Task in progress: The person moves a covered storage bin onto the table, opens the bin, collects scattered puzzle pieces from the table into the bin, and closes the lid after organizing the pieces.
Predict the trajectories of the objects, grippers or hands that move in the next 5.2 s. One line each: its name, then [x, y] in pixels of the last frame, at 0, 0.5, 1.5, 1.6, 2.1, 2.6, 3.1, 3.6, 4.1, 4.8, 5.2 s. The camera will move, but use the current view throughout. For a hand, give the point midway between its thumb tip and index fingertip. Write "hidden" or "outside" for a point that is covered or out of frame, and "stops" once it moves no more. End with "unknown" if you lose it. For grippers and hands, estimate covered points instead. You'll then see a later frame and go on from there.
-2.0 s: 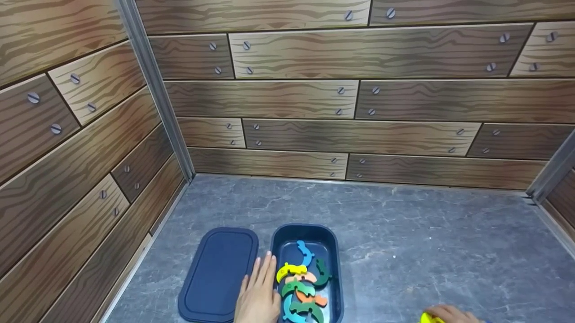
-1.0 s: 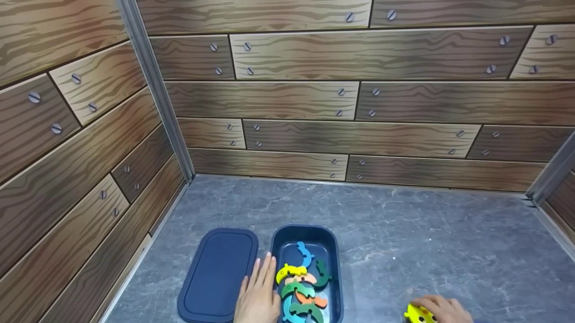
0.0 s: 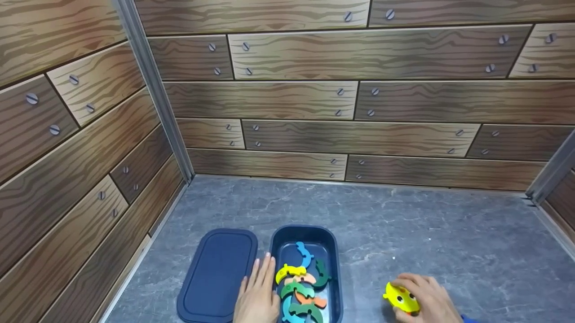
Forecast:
round yellow face puzzle piece: [402, 298] [388, 285] [360, 270] [357, 269] [345, 266] [330, 266] [314, 268] [303, 274] [300, 281] stops
right hand: [394, 295] [384, 283] [358, 272] [355, 271] [343, 268] [328, 269] [313, 271] [304, 277] [303, 277] [337, 274] [358, 272]

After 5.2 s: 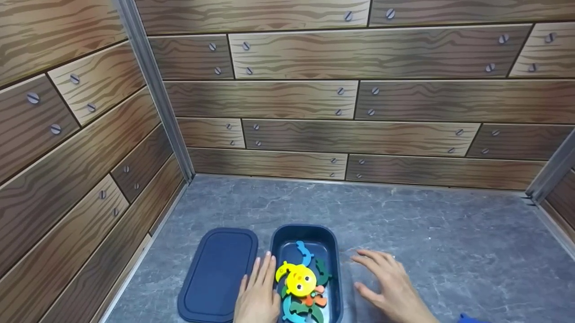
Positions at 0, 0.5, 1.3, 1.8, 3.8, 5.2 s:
dark blue curved puzzle piece: [469, 319] [469, 319] hidden hidden hidden [446, 315]
right hand: [358, 271] [380, 273] [413, 284] [428, 292] [290, 273] [445, 314]

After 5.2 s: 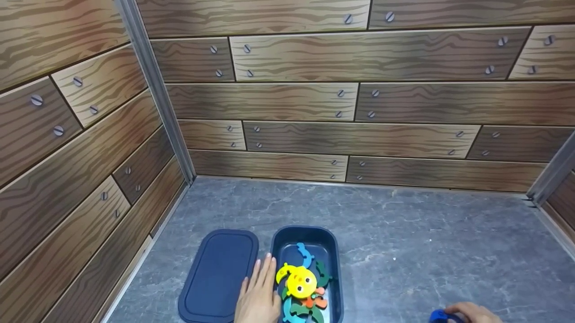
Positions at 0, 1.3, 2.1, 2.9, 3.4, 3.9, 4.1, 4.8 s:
dark blue curved puzzle piece: [447, 317] [419, 291] [407, 282] [391, 272] [378, 267] [365, 259] [359, 259] [332, 254]
right hand: [445, 316] [417, 290] [406, 282] [389, 271] [378, 266] [365, 259] [360, 258] [334, 255]

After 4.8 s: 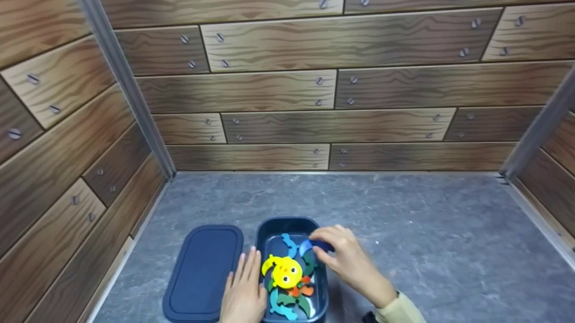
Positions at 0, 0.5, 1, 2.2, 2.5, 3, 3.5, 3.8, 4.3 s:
dark blue curved puzzle piece: [315, 245] [308, 246] [302, 247] [287, 250] [285, 262] stops
right hand: [318, 245] [310, 248] [307, 250] [292, 253] [291, 255] [294, 260] [291, 268] [287, 270] [274, 281]

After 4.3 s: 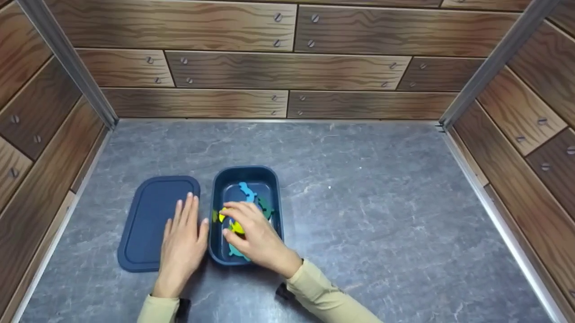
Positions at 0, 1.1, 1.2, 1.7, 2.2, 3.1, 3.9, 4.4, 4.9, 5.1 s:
left hand: [213, 214] [169, 216] [167, 216] [154, 220] [151, 223] [150, 230] [146, 233] [139, 235] [133, 244] [133, 247]
right hand: [232, 226] [203, 232] [200, 234] [187, 239] [180, 241] [191, 247] [191, 247] [189, 245] [199, 242] [197, 242]

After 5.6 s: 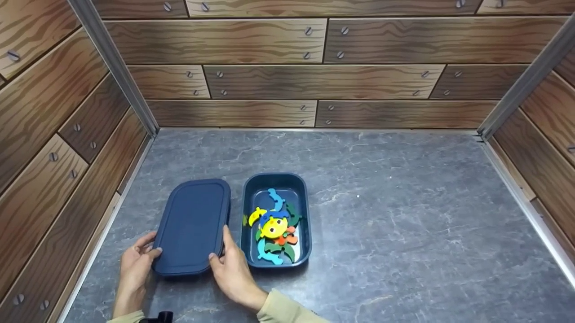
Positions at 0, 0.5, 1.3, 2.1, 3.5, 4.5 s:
dark blue bin lid: [192, 226] [201, 217] [229, 210] [247, 212] [272, 215] [274, 218]
left hand: [172, 243] [182, 235] [206, 229] [223, 231] [246, 231] [249, 233]
right hand: [228, 240] [241, 231] [270, 224] [290, 222] [313, 228] [315, 232]

